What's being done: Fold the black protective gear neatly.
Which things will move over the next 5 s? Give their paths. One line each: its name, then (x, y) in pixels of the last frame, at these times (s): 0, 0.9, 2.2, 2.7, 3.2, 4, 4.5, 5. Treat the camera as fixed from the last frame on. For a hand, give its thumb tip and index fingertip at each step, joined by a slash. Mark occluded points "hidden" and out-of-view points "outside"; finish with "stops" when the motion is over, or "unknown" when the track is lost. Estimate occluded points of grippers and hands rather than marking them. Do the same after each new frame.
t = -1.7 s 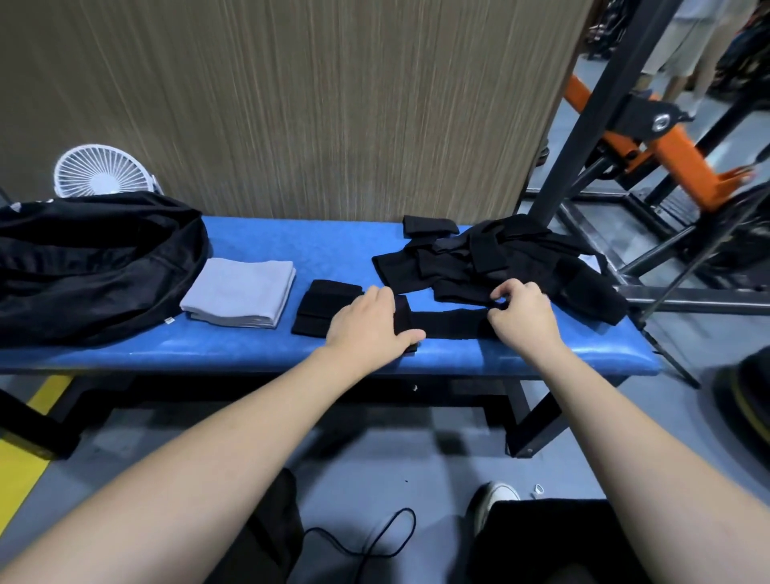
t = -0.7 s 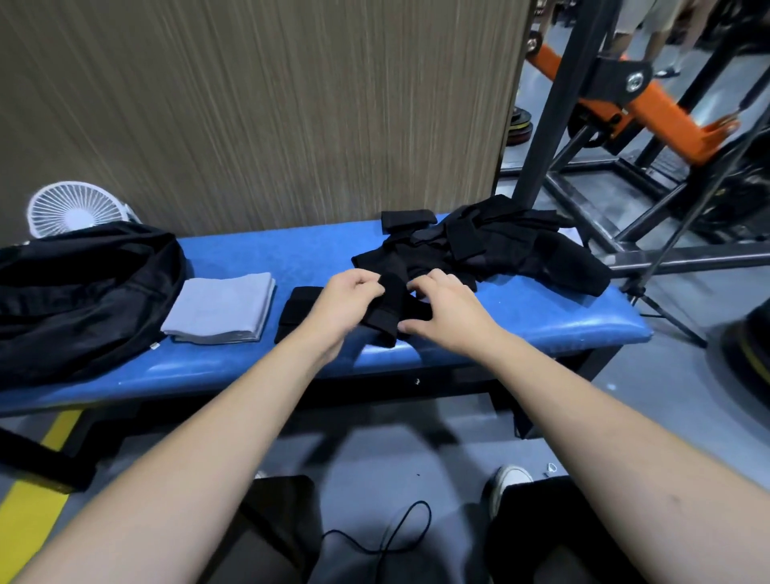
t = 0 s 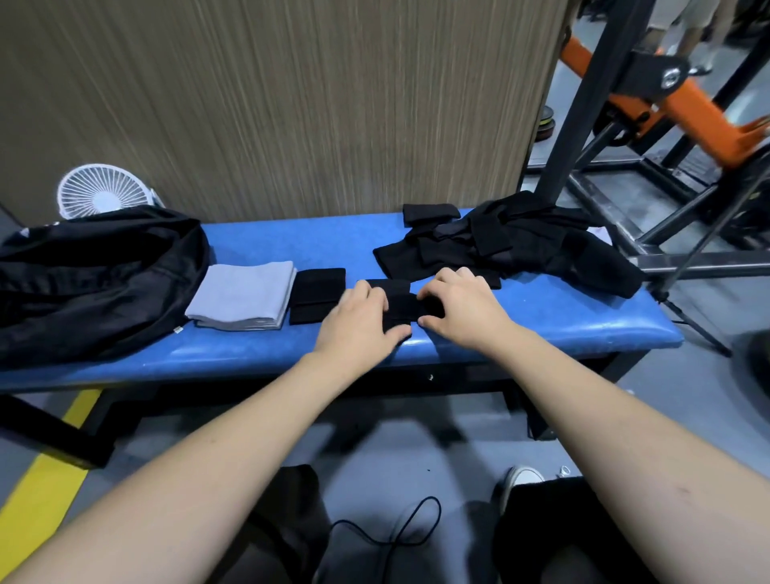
black wrist wrap: (396, 303) (393, 300) (328, 282) (322, 286) (320, 287) (321, 287) (320, 286) (327, 293)
black drawstring bag: (94, 285) (94, 285) (94, 285) (94, 285) (89, 291) (79, 314) (47, 323) (36, 320)
left hand: (409, 322)/(383, 307) (365, 294)/(374, 274) (319, 283)/(311, 266) (313, 298)/(313, 277) (178, 246)/(158, 214) (158, 314)/(134, 285) (125, 246)/(104, 233) (325, 327)/(327, 271)
right hand: (417, 316)/(419, 293) (407, 312)/(396, 280) (348, 287)/(347, 272) (322, 308)/(321, 277) (322, 308)/(322, 278) (321, 311)/(321, 279) (320, 309)/(318, 272) (326, 318)/(327, 282)

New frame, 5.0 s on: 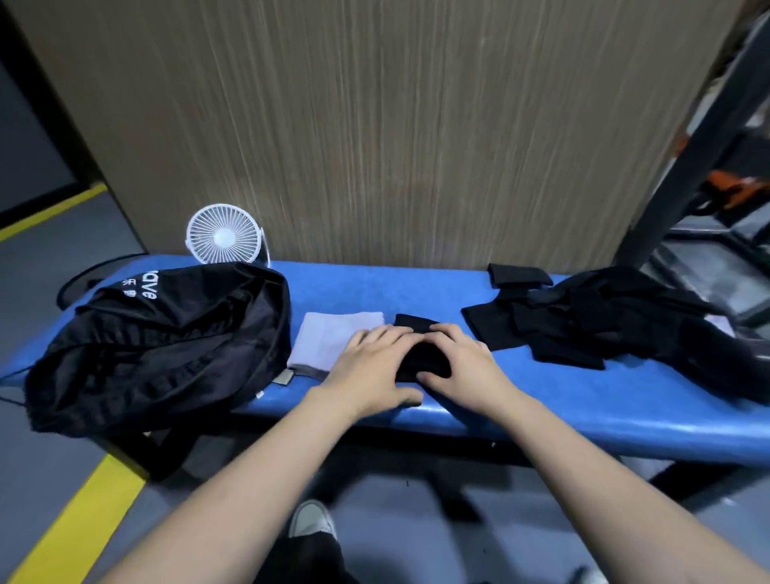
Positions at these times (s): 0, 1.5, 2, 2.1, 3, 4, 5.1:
black wrist wrap: (421, 352) (417, 348) (417, 351) (420, 346) (428, 357) (403, 353) (403, 353)
black knee sleeve with ring pad: (503, 323) (503, 323) (503, 323) (503, 323) (503, 323) (509, 325) (531, 386)
left hand: (419, 388)/(425, 331) (399, 381)/(410, 342) (421, 361)/(410, 329) (425, 359)/(407, 334) (441, 362)/(429, 336) (559, 358)/(553, 334) (507, 400)/(549, 408)
right hand: (417, 377)/(419, 339) (410, 391)/(421, 314) (412, 383)/(417, 319) (413, 376)/(419, 318) (433, 386)/(441, 324) (590, 366)/(587, 347) (547, 363)/(546, 341)

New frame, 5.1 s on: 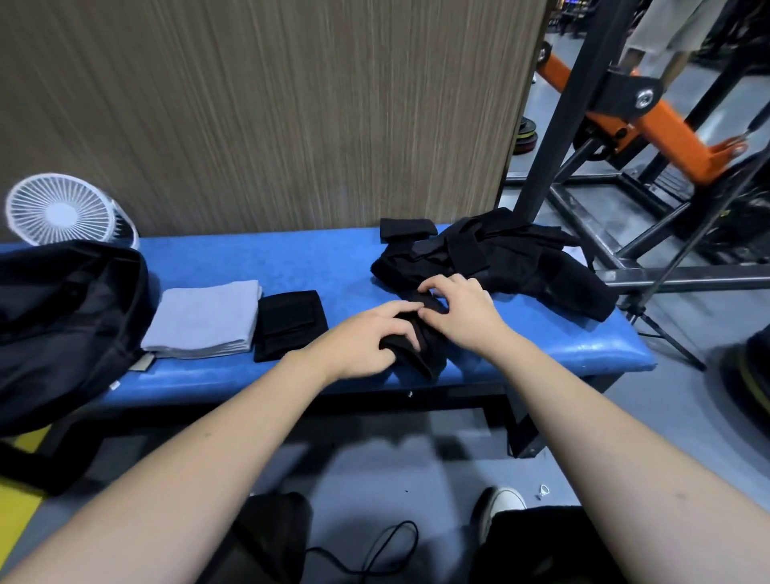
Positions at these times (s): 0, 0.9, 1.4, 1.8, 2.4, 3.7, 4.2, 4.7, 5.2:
black knee sleeve with ring pad: (416, 334) (417, 336) (432, 332) (416, 336) (360, 339) (386, 335) (373, 323) (380, 320) (391, 312)
black wrist wrap: (466, 252) (466, 252) (466, 252) (466, 252) (466, 252) (466, 252) (466, 252) (466, 252) (465, 270)
left hand: (378, 351)/(417, 352) (337, 345)/(377, 353) (351, 321)/(371, 310) (373, 333)/(379, 319) (355, 337)/(361, 294) (370, 337)/(371, 305) (353, 316)/(354, 299) (372, 299)/(379, 289) (454, 290)/(459, 260)
right hand: (420, 309)/(420, 288) (472, 296)/(488, 286) (495, 305)/(512, 270) (479, 293)/(462, 275) (376, 325)/(360, 296) (424, 333)/(414, 299) (403, 326)/(400, 302) (445, 302)/(439, 288) (472, 285)/(470, 261)

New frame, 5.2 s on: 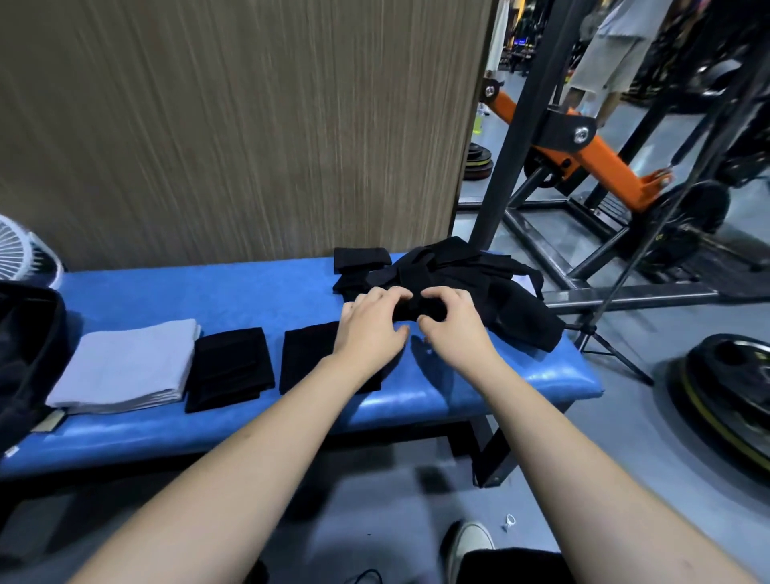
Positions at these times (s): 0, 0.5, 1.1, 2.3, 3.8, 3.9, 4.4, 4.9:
black wrist wrap: (417, 301) (415, 297) (398, 273) (398, 369) (362, 367) (349, 380) (347, 346) (247, 341)
left hand: (405, 323)/(410, 292) (410, 285)/(409, 278) (386, 254)/(394, 251) (324, 362)/(322, 340) (328, 360)/(338, 341) (323, 348)/(332, 340) (321, 330)/(316, 312) (215, 340)/(217, 329)
right hand: (423, 318)/(421, 293) (432, 297)/(431, 281) (417, 314)/(460, 267) (452, 333)/(463, 315) (364, 349)/(376, 317) (348, 358)/(355, 334) (377, 328)/(381, 312) (263, 353)/(267, 323)

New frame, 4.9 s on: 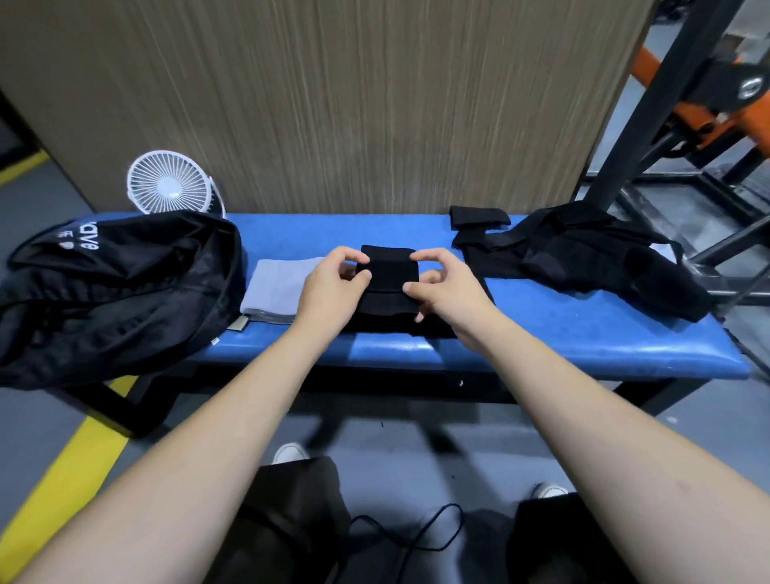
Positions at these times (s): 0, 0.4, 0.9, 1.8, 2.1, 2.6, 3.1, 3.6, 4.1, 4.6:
black wrist wrap: (389, 278) (372, 287) (376, 291) (359, 289) stops
black knee sleeve with ring pad: (571, 255) (571, 255) (571, 255) (571, 255) (571, 255) (574, 261) (532, 276) (498, 287) (488, 288) (499, 296)
left hand: (368, 273)/(370, 263) (351, 287)/(351, 270) (373, 320)/(372, 276) (483, 283)/(480, 271) (554, 285)/(557, 275) (569, 256)/(572, 262) (508, 272)/(515, 265) (456, 283)/(469, 276) (426, 271)/(434, 256) (424, 283)/(442, 261)
right hand: (408, 288)/(410, 263) (385, 287)/(389, 262) (398, 291)/(392, 280) (542, 285)/(531, 279) (610, 286)/(606, 268) (590, 288)/(583, 259) (569, 289)/(555, 286) (536, 305)/(556, 272) (552, 294)/(556, 295) (570, 275)/(583, 255)

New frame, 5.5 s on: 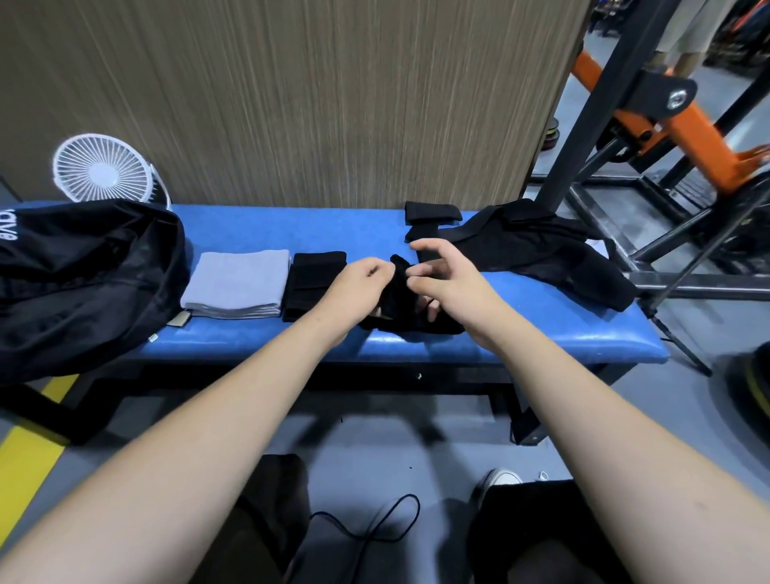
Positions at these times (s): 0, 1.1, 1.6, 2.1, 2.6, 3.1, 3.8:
left hand: (398, 263)/(400, 276) (388, 287)/(380, 264) (398, 293)/(392, 254) (395, 296)/(380, 259) (414, 247)/(409, 233) (415, 227)/(421, 209) (415, 205)/(415, 212)
right hand: (411, 283)/(410, 249) (428, 290)/(427, 265) (425, 282)/(428, 257) (417, 305)/(418, 278) (428, 253)/(430, 243) (440, 240)/(440, 218) (435, 230)/(437, 203)

